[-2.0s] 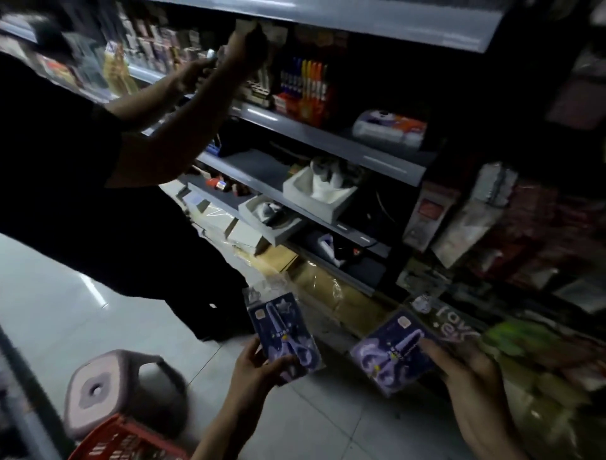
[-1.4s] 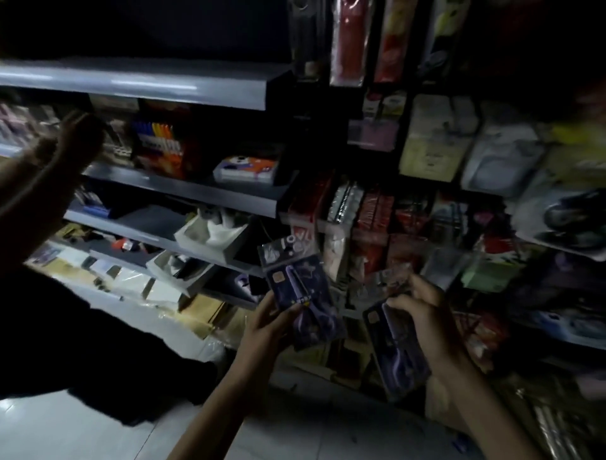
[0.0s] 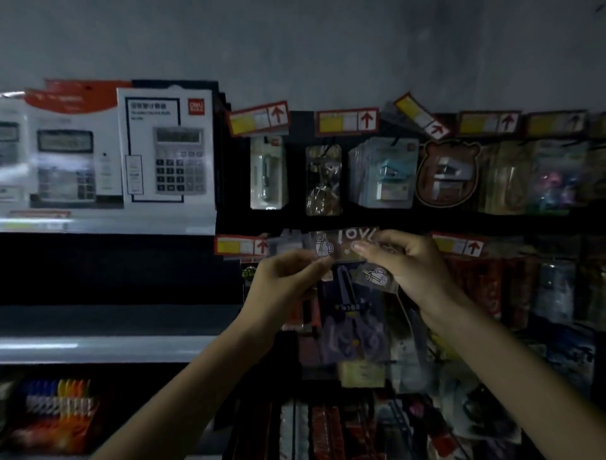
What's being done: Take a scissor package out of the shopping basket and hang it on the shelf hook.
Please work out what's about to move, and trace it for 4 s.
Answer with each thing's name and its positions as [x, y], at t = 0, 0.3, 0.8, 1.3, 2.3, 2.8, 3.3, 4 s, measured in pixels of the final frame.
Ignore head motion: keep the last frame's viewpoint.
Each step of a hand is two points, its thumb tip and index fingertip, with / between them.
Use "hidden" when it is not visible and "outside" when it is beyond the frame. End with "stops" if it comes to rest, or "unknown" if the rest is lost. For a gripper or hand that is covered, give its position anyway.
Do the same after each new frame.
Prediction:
purple scissors package: [351, 299] [372, 257] [359, 205] [357, 197] [341, 181] [337, 185] [333, 182] [329, 175]
purple scissors package: [405, 318] [424, 277] [400, 233] [401, 217] [376, 203] [372, 205] [405, 227] [391, 234]
red and yellow price tag holder: [347, 121] [347, 121] [347, 121] [347, 121] [345, 100] [346, 122] stops
left hand: [326, 257]/[327, 267] [347, 203]/[346, 216] [332, 158]/[329, 168] [323, 127]/[327, 133] [320, 128]/[320, 95] [332, 205]/[322, 165] [326, 200]/[313, 167] [331, 188]/[316, 169]
right hand: [355, 243]/[358, 251] [366, 200]/[366, 204] [358, 159]/[362, 161] [356, 153]/[359, 158] [340, 145]/[346, 148] [342, 153]/[346, 156] [336, 176]/[343, 181] [335, 195]/[348, 181]

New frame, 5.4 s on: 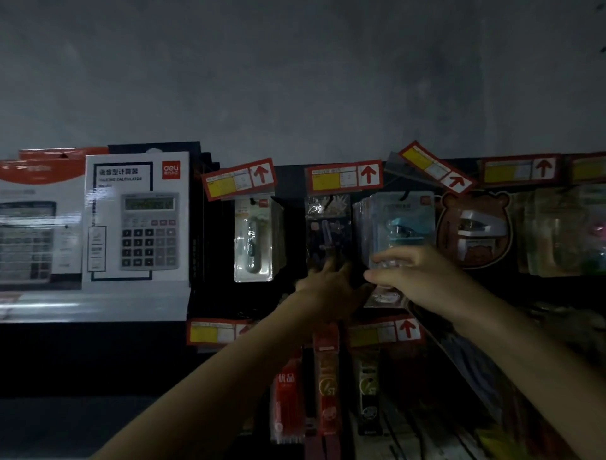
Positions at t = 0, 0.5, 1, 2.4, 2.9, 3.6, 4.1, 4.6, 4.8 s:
purple scissors package: [445, 346] [465, 345] [478, 341] [427, 311] [370, 304] [354, 274] [355, 255] [343, 243] [340, 244]
red and yellow price tag holder: [344, 176] [344, 176] [344, 176] [344, 176] [344, 176] [344, 176] [345, 155] [342, 152] [342, 151]
right hand: [361, 268]/[365, 251] [382, 267]/[381, 254] [395, 264]/[395, 268] [420, 215]/[398, 229] [366, 238]/[372, 253] [360, 250]/[356, 255] [363, 229]/[356, 234] [348, 218]/[341, 225] [345, 218]/[338, 225]

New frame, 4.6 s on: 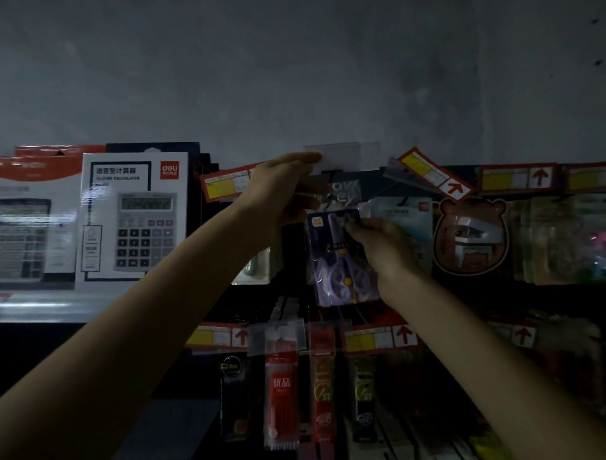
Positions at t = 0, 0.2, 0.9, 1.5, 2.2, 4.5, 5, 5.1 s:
purple scissors package: [341, 248] [338, 248] [333, 254] [337, 254] [328, 247] [322, 241] [337, 243] [337, 243]
red and yellow price tag holder: [342, 156] [342, 156] [344, 181] stops
left hand: [305, 166]/[321, 156] [308, 166]/[322, 156] [320, 273]/[305, 255] [322, 273]/[309, 256] [325, 280]/[324, 272] [337, 300]/[335, 274] [354, 298]/[347, 276] [351, 315]/[343, 285]
right hand: [346, 222]/[339, 229] [344, 223]/[337, 229] [350, 236]/[338, 240] [343, 284]/[350, 245] [341, 292]/[329, 257] [370, 303]/[357, 285] [374, 313]/[373, 292] [375, 320]/[376, 292]

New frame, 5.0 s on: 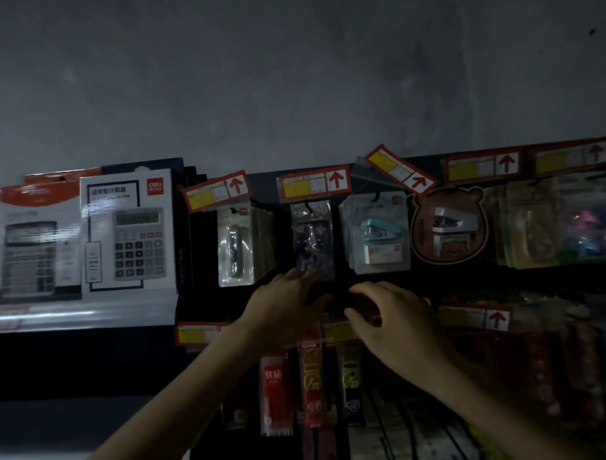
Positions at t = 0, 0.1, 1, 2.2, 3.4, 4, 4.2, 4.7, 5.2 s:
left hand: [331, 292]/[327, 272] [324, 308]/[320, 281] unknown

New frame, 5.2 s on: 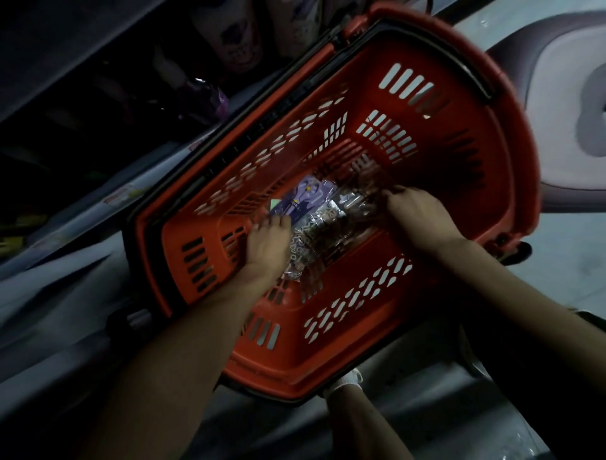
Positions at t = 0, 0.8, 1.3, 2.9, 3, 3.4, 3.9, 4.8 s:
purple scissors package: [299, 203] [236, 378] hidden hidden hidden hidden hidden hidden
left hand: [278, 244]/[281, 224] outside/[124, 449] unknown

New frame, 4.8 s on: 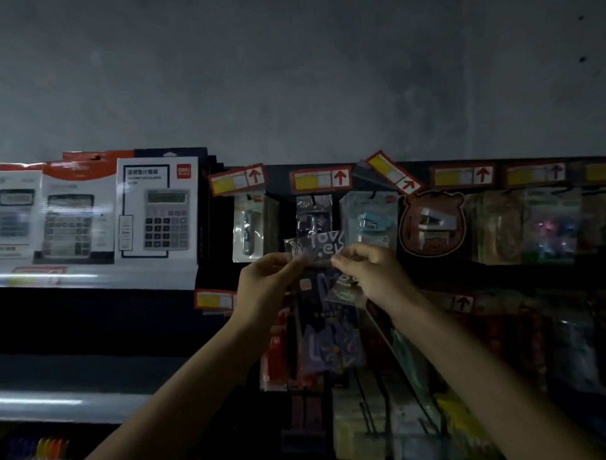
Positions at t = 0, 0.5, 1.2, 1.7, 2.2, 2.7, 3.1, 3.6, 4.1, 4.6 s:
purple scissors package: [327, 305] [343, 273] [319, 246] [319, 233] [319, 239] [314, 242] [312, 243] [311, 235] [308, 232] [311, 226]
green scissors package: [393, 337] [389, 299] [359, 277] [357, 261] [359, 261] [357, 260] [361, 263] [402, 304] [379, 298] [382, 297]
red and yellow price tag holder: [321, 178] [321, 178] [320, 160] [320, 160] [321, 161] [322, 179] stops
left hand: [305, 258]/[306, 267] [293, 201]/[288, 173] [290, 152]/[295, 152] [293, 148]/[297, 147] [292, 150]/[296, 149] [282, 230]/[279, 223] [296, 263]/[291, 272] [303, 251]/[298, 263] [302, 268]/[304, 252] [306, 277]/[310, 259]
right hand: [332, 255]/[333, 268] [337, 218]/[347, 228] [322, 204]/[323, 210] [322, 195]/[325, 198] [321, 199]/[325, 202] [318, 204]/[325, 206] [321, 208]/[324, 212] [319, 260]/[337, 259] [321, 259]/[325, 264] [319, 251]/[327, 260]

